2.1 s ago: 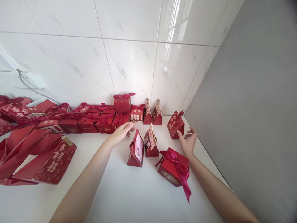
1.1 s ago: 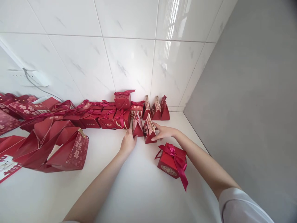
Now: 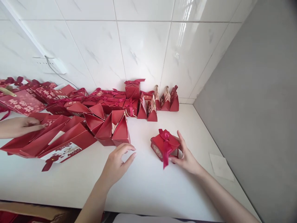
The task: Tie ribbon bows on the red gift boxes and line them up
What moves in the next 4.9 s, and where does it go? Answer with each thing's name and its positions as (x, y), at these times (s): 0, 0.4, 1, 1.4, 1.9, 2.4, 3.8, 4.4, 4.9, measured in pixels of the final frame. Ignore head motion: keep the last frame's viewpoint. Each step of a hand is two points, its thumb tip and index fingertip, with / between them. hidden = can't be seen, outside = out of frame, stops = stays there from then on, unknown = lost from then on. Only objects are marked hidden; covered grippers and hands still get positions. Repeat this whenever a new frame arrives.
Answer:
square red gift box with ribbon bow: (165, 147) (149, 158) (166, 144) (177, 136) (185, 134) (190, 133) (205, 129) (201, 130) (198, 131)
pair of red gable gift boxes: (115, 130) (115, 130) (115, 130) (115, 130) (120, 132) (132, 145) (173, 113) stops
red floral gift bag with loop handle: (97, 112) (97, 112) (97, 112) (97, 112) (97, 112) (117, 118) (122, 131) (155, 122) (155, 122)
large red gable gift bag: (50, 138) (50, 138) (50, 138) (50, 138) (50, 138) (50, 138) (50, 138) (50, 138) (55, 129)
left hand: (135, 154)/(136, 152) (149, 174)/(145, 145) (143, 154)/(146, 142) (100, 123)/(98, 115) (122, 127)/(120, 117) (133, 143)/(133, 133) (131, 111)/(121, 106) (138, 122)/(129, 110) (70, 129)/(50, 128)
right hand: (170, 159)/(179, 132) (179, 156)/(172, 138) unknown

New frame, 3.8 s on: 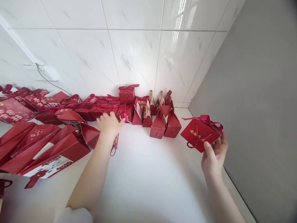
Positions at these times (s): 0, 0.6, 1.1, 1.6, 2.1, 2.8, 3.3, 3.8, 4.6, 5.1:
square red gift box with ribbon bow: (201, 134) (196, 136) (193, 137) (194, 138) (161, 158) (143, 129) (139, 128) (129, 117) (145, 120) (140, 119)
red floral gift bag with loop handle: (114, 140) (147, 131) (147, 131) (147, 131) (147, 131) (147, 131) (147, 131) (147, 131) (147, 131) hidden
small red gable gift bag: (91, 134) (91, 134) (91, 134) (124, 130) (132, 133) (132, 133) (132, 133) (132, 133) hidden hidden
large red gift bag with white panel: (57, 159) (57, 159) (62, 157) (110, 142) (117, 133) (102, 135) stops
large red gable gift bag: (37, 151) (37, 151) (42, 142) (99, 128) (90, 130) stops
red gift bag with blossom print: (37, 136) (37, 136) (37, 136) (78, 129) (68, 135) stops
left hand: (125, 118)/(114, 113) (130, 130)/(122, 118) (59, 139)/(38, 140) (109, 129)/(100, 128) (120, 125)/(119, 115) (114, 120)/(134, 116) (136, 126)/(133, 114) unknown
right hand: (205, 142)/(222, 132) (200, 142)/(214, 132) (197, 142)/(211, 132) (199, 144)/(210, 131) (172, 169)/(177, 136) (153, 130)/(159, 110) (147, 134)/(149, 119) (148, 145)/(149, 142) (149, 136)/(165, 109) (147, 137)/(154, 113)

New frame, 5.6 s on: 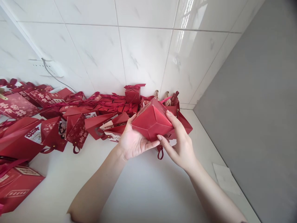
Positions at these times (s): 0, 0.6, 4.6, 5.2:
square red gift box with ribbon bow: (152, 121) (149, 130) hidden hidden
large red gift bag with white panel: (116, 134) (116, 134) (121, 137) (123, 137)
left hand: (140, 115)/(159, 118) (141, 146)/(141, 115) (117, 135)/(118, 136) (107, 130)/(111, 125)
right hand: (161, 137)/(168, 114) (171, 158)/(166, 156) (137, 166)/(131, 157) (123, 94)/(136, 85)

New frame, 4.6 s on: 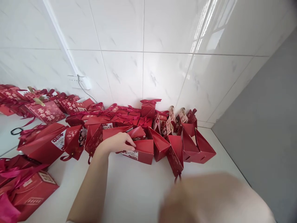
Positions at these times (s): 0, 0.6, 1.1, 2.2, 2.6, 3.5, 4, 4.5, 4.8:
square red gift box with ribbon bow: (148, 108) (148, 108) (153, 132) (150, 181) (147, 187) (148, 187) (148, 188) (149, 191) (149, 194)
left hand: (135, 149)/(135, 150) (129, 144)/(130, 139) (117, 146)/(118, 134) (140, 192)/(135, 200) (145, 215)/outside (149, 220)/outside (118, 179)/(119, 179) (135, 202)/(131, 218) outside
right hand: (164, 195)/(154, 181) (141, 107)/(154, 99) (164, 135)/(167, 103) (169, 190)/(171, 193) (160, 207)/(165, 198) (162, 200)/(166, 194) (164, 207)/(164, 200) (162, 187)/(166, 190) (161, 189)/(167, 192)

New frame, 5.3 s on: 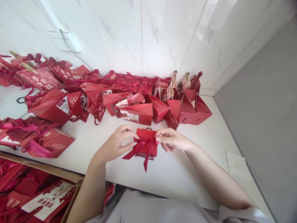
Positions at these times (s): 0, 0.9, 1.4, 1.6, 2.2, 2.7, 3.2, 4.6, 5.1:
square red gift box with ribbon bow: (146, 143) (143, 141) (144, 140) (144, 140) (144, 137) (143, 140) (144, 140) (144, 137) (145, 135)
left hand: (136, 143)/(139, 140) (142, 129)/(134, 137) (143, 135)/(134, 136) (143, 142)/(137, 138) (140, 127)/(136, 136) (140, 126)/(136, 135) (141, 132)/(134, 138) (139, 123)/(142, 130) (139, 123)/(142, 130)
right hand: (155, 138)/(158, 143) (154, 135)/(158, 142) (155, 135)/(157, 141) (155, 135)/(157, 141) (147, 148)/(155, 148) (157, 148)/(161, 152) (165, 147)/(164, 148) (158, 137)/(156, 142) (155, 133)/(156, 132)

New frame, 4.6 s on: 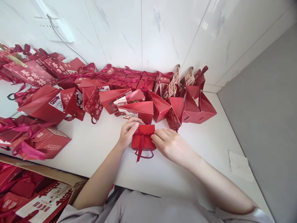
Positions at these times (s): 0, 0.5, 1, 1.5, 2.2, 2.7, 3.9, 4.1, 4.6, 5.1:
left hand: (138, 123)/(142, 130) (138, 123)/(141, 130) (138, 123)/(142, 128) (138, 122)/(142, 128) (138, 121)/(140, 129) (146, 132)/(135, 133) (135, 142)/(132, 153) (135, 144)/(129, 155) (133, 143)/(127, 153) (141, 135)/(133, 141)
right hand: (159, 138)/(157, 143) (156, 134)/(157, 132) (156, 135)/(159, 135) (159, 136)/(156, 138) (164, 138)/(162, 145) (157, 137)/(158, 136) (157, 130)/(160, 140) (155, 128)/(161, 135) (155, 128)/(160, 135) (157, 126)/(164, 137)

